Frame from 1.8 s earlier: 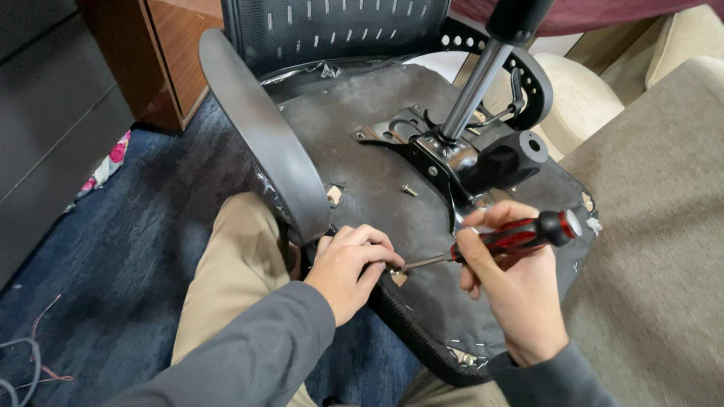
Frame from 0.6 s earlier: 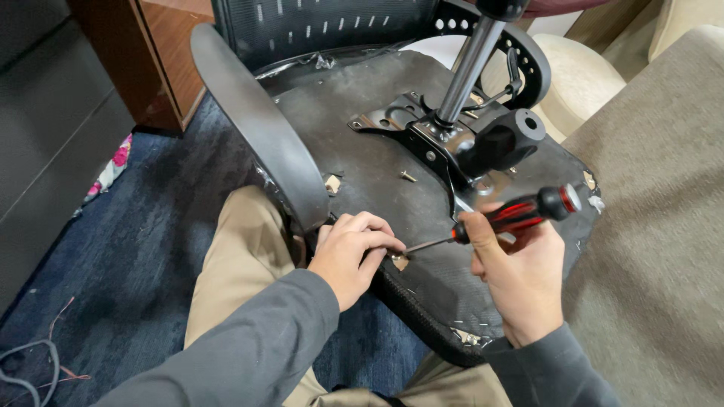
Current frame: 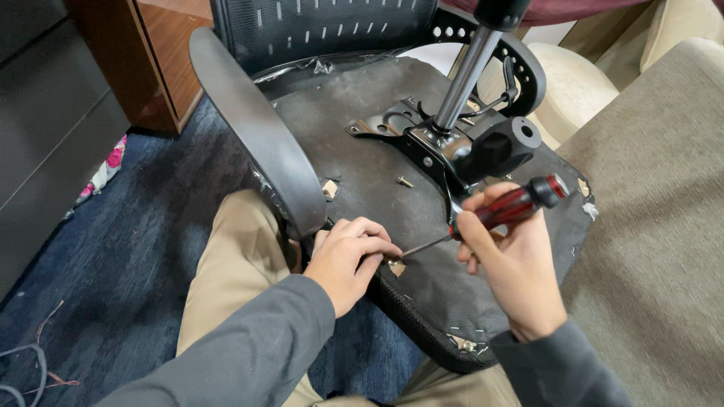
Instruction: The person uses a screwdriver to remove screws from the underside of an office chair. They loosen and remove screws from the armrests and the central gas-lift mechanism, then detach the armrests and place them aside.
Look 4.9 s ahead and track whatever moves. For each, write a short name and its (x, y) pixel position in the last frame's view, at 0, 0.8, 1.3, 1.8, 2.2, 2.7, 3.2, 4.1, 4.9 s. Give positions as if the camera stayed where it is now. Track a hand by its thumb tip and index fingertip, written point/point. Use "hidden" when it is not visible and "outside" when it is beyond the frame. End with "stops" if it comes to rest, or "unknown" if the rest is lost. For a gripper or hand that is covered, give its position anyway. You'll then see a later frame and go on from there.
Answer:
red and black screwdriver: (492, 215) (485, 210) (489, 228) (481, 221) (488, 223) (330, 226) (270, 230) (298, 233) (360, 165)
black office chair: (397, 163) (397, 163) (397, 163) (397, 163) (397, 163) (397, 168) (395, 170) (387, 148) (388, 148)
small silver screw: (405, 182) (405, 182) (405, 182) (405, 182) (405, 182) (405, 182) (405, 182) (405, 182) (388, 190)
left hand: (378, 260)/(395, 256) (380, 260)/(397, 253) (381, 261)/(397, 249) (379, 260)/(395, 250) (415, 294)/(416, 231) (342, 247)/(347, 237) (300, 234)/(313, 231) (322, 247)/(332, 242) (341, 170)/(337, 157)
right hand: (464, 220)/(484, 201) (460, 217)/(466, 200) (460, 237)/(476, 198) (463, 242)/(470, 212) (472, 223)/(471, 215) (384, 313)/(405, 231) (394, 318)/(396, 252) (450, 318)/(423, 269) (400, 206)/(403, 198)

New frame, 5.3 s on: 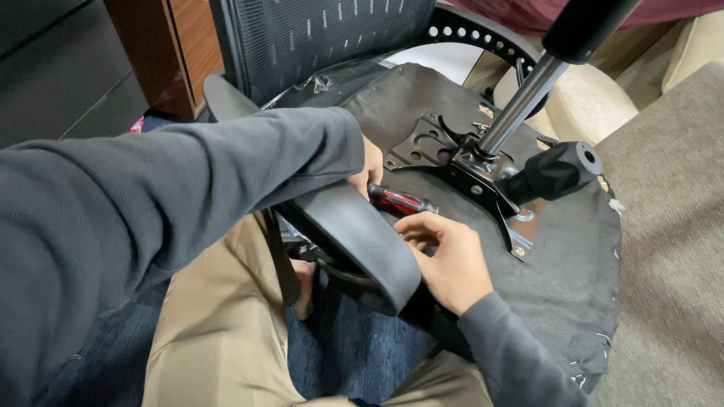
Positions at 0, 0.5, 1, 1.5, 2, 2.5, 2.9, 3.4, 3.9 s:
red and black screwdriver: (390, 199) (390, 205) (451, 207) (498, 230) (508, 233) (501, 221) (486, 200) stops
left hand: (364, 206)/(367, 190) (358, 204)/(368, 199) (402, 224)/(420, 219) (344, 213)/(364, 217) (360, 198)/(373, 207) (297, 243)/(304, 250) (373, 220)/(374, 213) (377, 224)/(376, 211) (377, 225)/(378, 221)
right hand: (400, 245)/(399, 234) (395, 247)/(399, 237) (437, 208)/(418, 197) (489, 218)/(470, 221) (488, 225)/(485, 224) (487, 219)/(487, 207) (472, 209)/(478, 184) (466, 217)/(476, 185) (457, 209)/(480, 191)

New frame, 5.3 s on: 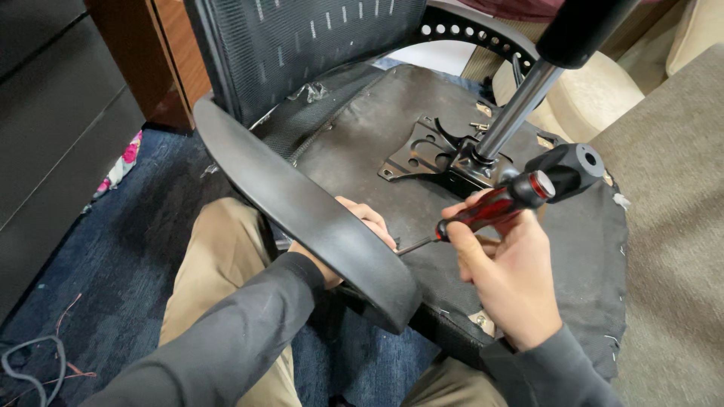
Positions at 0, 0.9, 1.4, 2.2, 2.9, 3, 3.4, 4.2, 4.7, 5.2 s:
left hand: (377, 247)/(389, 247) (378, 250)/(387, 247) (382, 252)/(384, 246) (379, 249)/(384, 249) (380, 243)/(380, 244) (379, 245)/(381, 246) (377, 247)/(382, 249) (377, 246)/(375, 245) (377, 247)/(376, 236) (377, 248)/(376, 236)
right hand: (455, 228)/(474, 203) (453, 225)/(469, 210) (486, 230)/(497, 202) (446, 233)/(460, 205) (445, 237)/(457, 204) (437, 232)/(460, 215) (443, 227)/(472, 195) (447, 226)/(465, 208) (443, 219)/(469, 181) (436, 226)/(455, 201)

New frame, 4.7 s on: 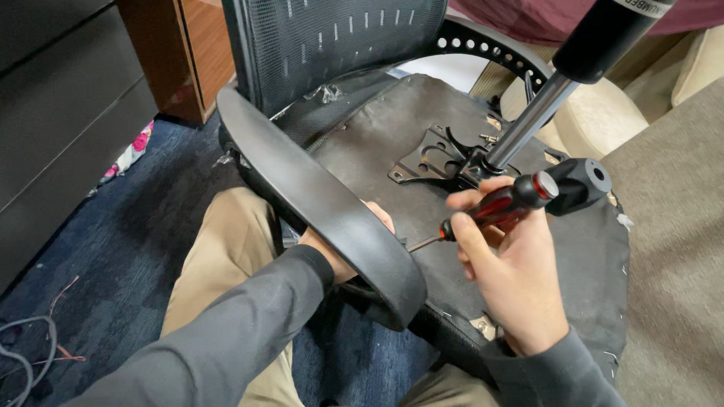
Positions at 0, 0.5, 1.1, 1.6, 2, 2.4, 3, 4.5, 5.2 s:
red and black screwdriver: (484, 214) (477, 214) (490, 225) (489, 216) (494, 216) (495, 215) (493, 214) (469, 262) (441, 269)
left hand: (384, 246)/(382, 235) (383, 247)/(383, 235) (385, 242)/(385, 235) (389, 245)/(394, 246) (402, 242)/(404, 243) (397, 247)/(410, 242) (386, 253)/(402, 249) (395, 258)/(396, 248) (381, 257)/(386, 248)
right hand: (452, 220)/(480, 186) (444, 227)/(464, 205) (464, 227)/(490, 197) (458, 222)/(479, 207) (473, 230)/(481, 200) (474, 225)/(485, 201) (477, 220)/(491, 207) (445, 267)/(458, 267) (423, 280)/(441, 270)

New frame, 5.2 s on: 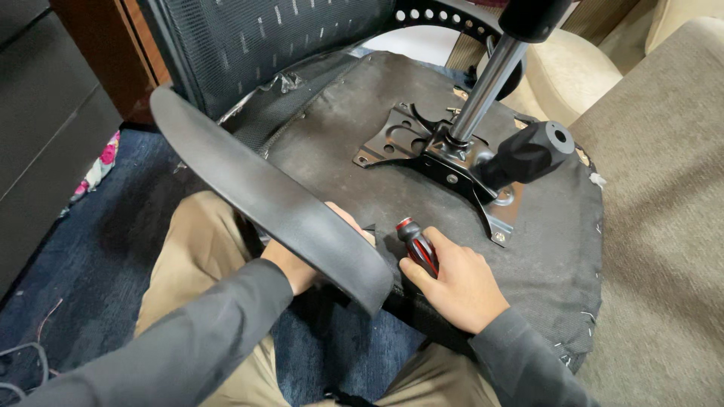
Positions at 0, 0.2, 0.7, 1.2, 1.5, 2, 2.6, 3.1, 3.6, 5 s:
red and black screwdriver: (421, 251) (421, 251) (559, 218) (458, 258) (462, 253) (452, 242) (448, 240) (457, 243) (444, 249) (433, 231)
left hand: (358, 247)/(363, 238) (333, 254)/(338, 241) (483, 191)/(479, 220) (472, 240)/(468, 249) (467, 246)/(466, 258) (450, 236)/(453, 258) (450, 256)/(449, 255) (448, 260)/(434, 256) (470, 270)/(432, 275) (442, 254)/(422, 259)
right hand: (403, 264)/(421, 252) (405, 265)/(425, 259) (504, 207)/(523, 192) (464, 288)/(472, 267) (477, 280)/(471, 262) (463, 269)/(446, 259) (467, 266)/(441, 256) (467, 247)/(442, 248) (455, 252)/(436, 258) (429, 231)/(416, 239)

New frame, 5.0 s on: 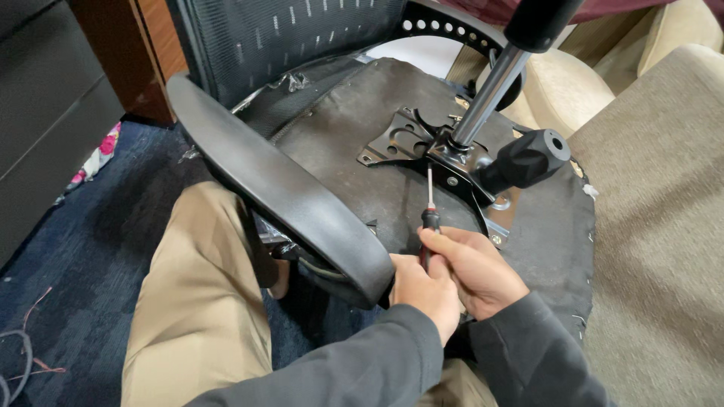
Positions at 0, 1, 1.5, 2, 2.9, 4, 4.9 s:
red and black screwdriver: (430, 228) (427, 229) (426, 227) (427, 227) (436, 227) (428, 230) (514, 273)
left hand: (437, 251)/(417, 256) (436, 234)/(425, 254) (435, 245)/(440, 269) (426, 239)/(419, 243) (442, 246)/(428, 246) (446, 257)/(431, 258) (453, 296)/(460, 273)
right hand: (426, 228)/(412, 237) (438, 228)/(419, 229) (437, 225)/(417, 233) (436, 225)/(416, 229) (441, 225)/(426, 232) (432, 233)/(417, 238) (506, 290)/(512, 276)

